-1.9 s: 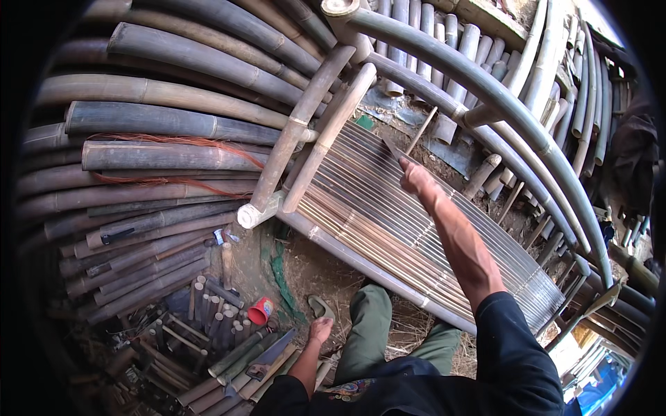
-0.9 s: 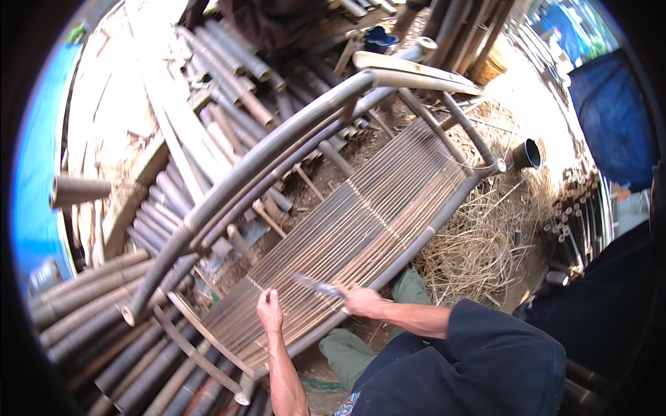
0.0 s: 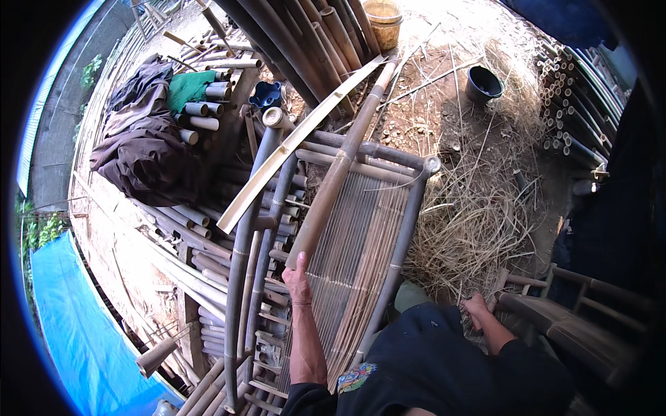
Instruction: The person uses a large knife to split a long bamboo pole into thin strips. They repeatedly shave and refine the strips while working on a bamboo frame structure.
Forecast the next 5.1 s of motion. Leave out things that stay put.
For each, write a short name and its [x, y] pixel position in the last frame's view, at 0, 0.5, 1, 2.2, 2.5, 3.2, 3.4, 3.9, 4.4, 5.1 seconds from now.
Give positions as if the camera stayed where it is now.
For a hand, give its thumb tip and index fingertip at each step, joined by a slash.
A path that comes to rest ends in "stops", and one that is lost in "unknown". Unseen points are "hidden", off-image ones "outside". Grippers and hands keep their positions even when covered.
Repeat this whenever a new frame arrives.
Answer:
large knife with wooden handle: [461, 296] [436, 240] [438, 256] [473, 284] [451, 245] [298, 228] [342, 255] [326, 188] [328, 200] [339, 212]
brown half-split bamboo pole: [341, 166] [351, 193] [320, 186] [367, 193] stops
long split bamboo pole with pale inside: [297, 137] [297, 137] [297, 137] [296, 137] [349, 147] [242, 159] [238, 162] [248, 225] [231, 224] [294, 227]
left hand: [301, 254]/[302, 253] [318, 316]/[313, 313] [246, 288]/[254, 287] [240, 218]/[234, 214] [328, 238]/[319, 241] [152, 254]/[153, 256] [157, 255]/[157, 258] [198, 301]/[200, 303] [181, 294]/[178, 293] [258, 315]/[254, 319]
right hand: [463, 301]/[470, 297] [431, 257]/[437, 256] [437, 271]/[442, 267] [467, 291]/[473, 284] [453, 260]/[458, 258] [325, 228]/[310, 223] [376, 247]/[355, 244] [339, 188]/[332, 182] [338, 203]/[341, 203] [366, 214]/[350, 202]

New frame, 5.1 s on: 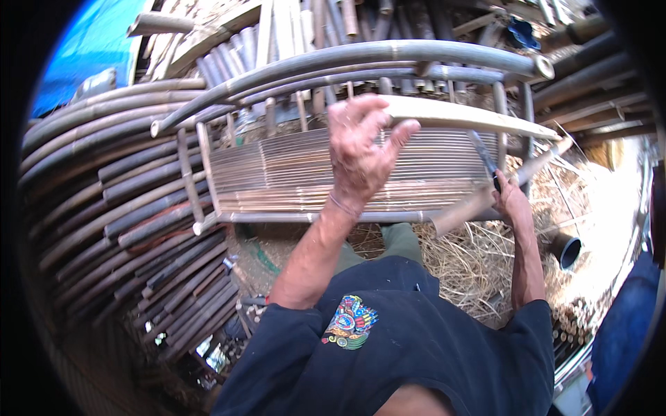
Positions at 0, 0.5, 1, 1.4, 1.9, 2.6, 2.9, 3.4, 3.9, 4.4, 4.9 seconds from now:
large knife with wooden handle: [487, 161] [457, 307] [404, 312] [370, 314] [372, 316] [470, 237] [418, 176] [394, 227] [412, 269] [373, 332] [368, 386]
long split bamboo pole with pale inside: [463, 116] [513, 179] [516, 222] [503, 179] [501, 137] [354, 144] [349, 183] [394, 204] [368, 312] [362, 356] [321, 400]
left hand: [414, 131]/[395, 122] [478, 181]/[459, 161] [443, 156]/[452, 156] [379, 106]/[413, 123] [311, 37]/[347, 58] [167, 194]/[182, 195] [188, 230]/[200, 231] [151, 218]/[164, 223] [180, 347]/[184, 323] [176, 377]/[172, 360] outside
right hand: [496, 192]/[499, 172] [442, 317]/[457, 311] [346, 317]/[353, 318] [367, 313]/[375, 312] [366, 313]/[373, 313] [430, 243]/[434, 238] [402, 164]/[401, 169] [377, 212]/[374, 210] [431, 275]/[426, 260] [357, 327]/[353, 324] [357, 381]/[356, 367]

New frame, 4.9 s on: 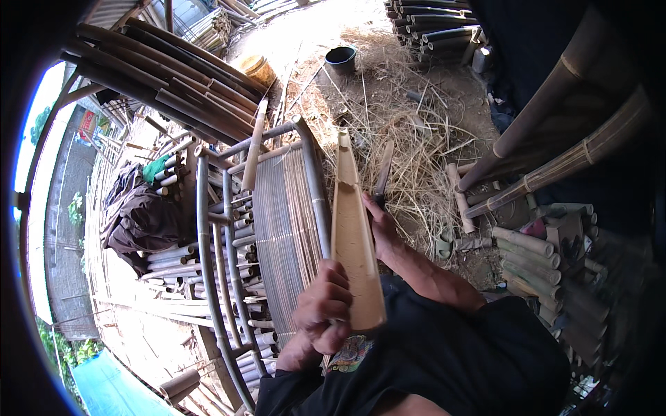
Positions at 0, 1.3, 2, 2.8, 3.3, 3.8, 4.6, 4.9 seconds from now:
large knife with wooden handle: [383, 177] [360, 169] [454, 158] [413, 134] [363, 140] [374, 142] [404, 159] [360, 152]
long split bamboo pole with pale inside: [352, 229] [362, 181] [345, 114] [353, 113] [373, 142] [384, 147] [368, 152] [358, 173]
left hand: [352, 322]/[349, 314] [368, 207]/[346, 178] [342, 112]/[337, 93] [362, 141]/[347, 129] [368, 174]/[363, 167] [374, 177]/[371, 172] [370, 179]/[360, 168] [359, 193]/[358, 184]
right hand: [365, 195]/[354, 206] [385, 257]/[394, 235] [450, 231]/[440, 223] [416, 211]/[412, 207] [386, 223]/[389, 216] [394, 225]/[394, 222] [418, 256]/[414, 248] [394, 234]/[394, 230]

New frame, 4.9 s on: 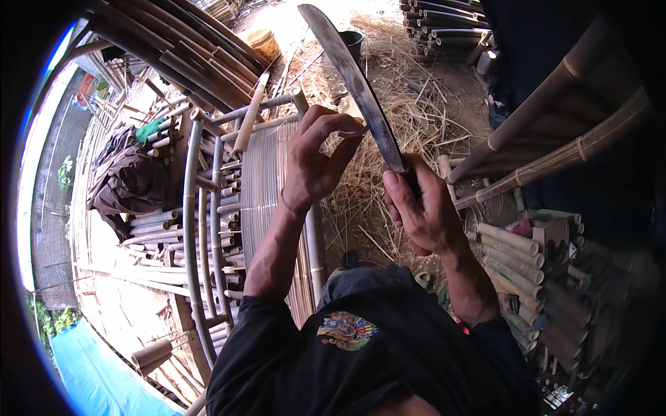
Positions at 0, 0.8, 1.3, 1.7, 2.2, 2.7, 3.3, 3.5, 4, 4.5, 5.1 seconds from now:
large knife with wooden handle: [361, 96] [349, 96] [346, 95] [359, 93] [369, 116] [366, 97] [353, 98] [354, 97] [377, 74] [343, 103] hidden
long split bamboo pole with pale inside: [357, 116] [358, 111] [363, 101] [373, 106] [373, 114] [353, 124] [369, 106] [371, 106] [378, 74] [347, 83] [420, 39]
left hand: [356, 138]/[356, 125] [352, 137]/[351, 126] [355, 135]/[352, 121] [361, 139]/[356, 127] [362, 142]/[352, 132] [347, 152]/[347, 134] [357, 139]/[354, 128] [359, 138]/[355, 128] [363, 26]/outside [363, 18]/outside unknown
right hand: [388, 176]/[387, 177] [381, 172]/[379, 175] [382, 166]/[384, 163] [382, 176]/[386, 171] [393, 196]/[403, 187] [396, 184]/[395, 182] [380, 177]/[384, 174] [380, 177]/[385, 173] [381, 133]/[396, 134] [352, 129]/[367, 131] outside

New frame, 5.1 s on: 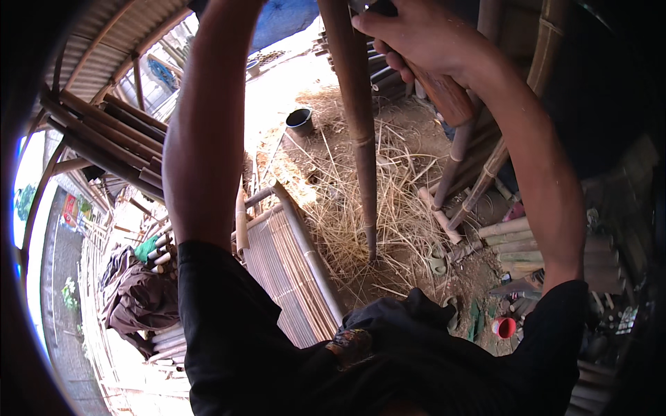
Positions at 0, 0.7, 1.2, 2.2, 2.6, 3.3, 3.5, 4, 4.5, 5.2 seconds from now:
large knife with wooden handle: [366, 8] [360, 77] [366, 76] [385, 208] [372, 224] [391, 270] [384, 273] [367, 267] [399, 299] [378, 268]
long split bamboo pole with pale inside: [359, 114] [356, 124] [353, 134] [355, 147] [332, 151] [335, 178] [322, 191] [350, 220] [347, 239] [322, 312]
narrow bamboo strip: hidden hidden hidden hidden [309, 142] [354, 159] [361, 170] [385, 206] [368, 238] [281, 292]
left hand: outside outside outside [336, 108]/[334, 100] [340, 167]/[338, 165] [348, 178]/[347, 173] [345, 203]/[344, 195] [335, 202]/[333, 204] [306, 198]/[311, 198] [197, 380]/[200, 377]
right hand: [346, 11]/[377, 42] [362, 107]/[382, 112] [381, 101]/[397, 89] [385, 228]/[399, 225] [373, 243]/[381, 243] [390, 286]/[397, 284] [383, 290]/[391, 287] [374, 278]/[382, 276] [397, 313]/[403, 312] [414, 273]/[413, 264]

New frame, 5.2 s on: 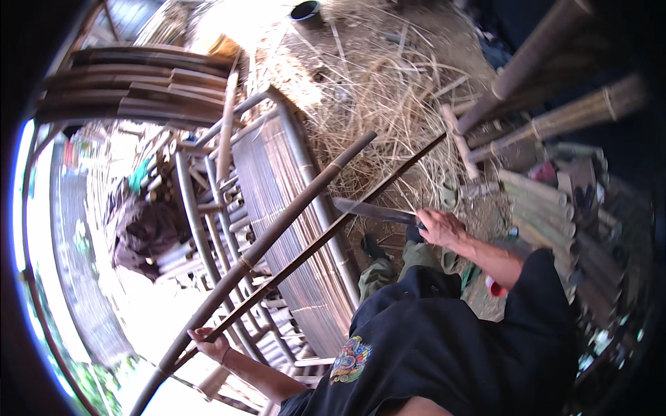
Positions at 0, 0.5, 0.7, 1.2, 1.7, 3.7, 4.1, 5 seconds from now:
large knife with wooden handle: [379, 212] [403, 216] [412, 221] [364, 224] [394, 233] [449, 162] [430, 162] [299, 118]
long split bamboo pole with pale inside: [312, 248] [273, 304] [287, 338] [266, 346] [265, 311] [134, 33] [206, 27] [284, 98]
narrow bamboo strip: [255, 255] [295, 324] [297, 343] [280, 356] [272, 323] [233, 235] stops
left hand: [187, 332]/[190, 328] [281, 379]/[284, 374] [284, 390]/[288, 385] [271, 397]/[275, 393] [277, 369]/[279, 364] unknown
right hand: [421, 228]/[421, 217] [426, 238]/[430, 226] [425, 242]/[431, 233] [384, 242]/[392, 231] [406, 251]/[413, 239] [440, 208]/[446, 205] [414, 213]/[422, 202] [369, 241]/[374, 203]

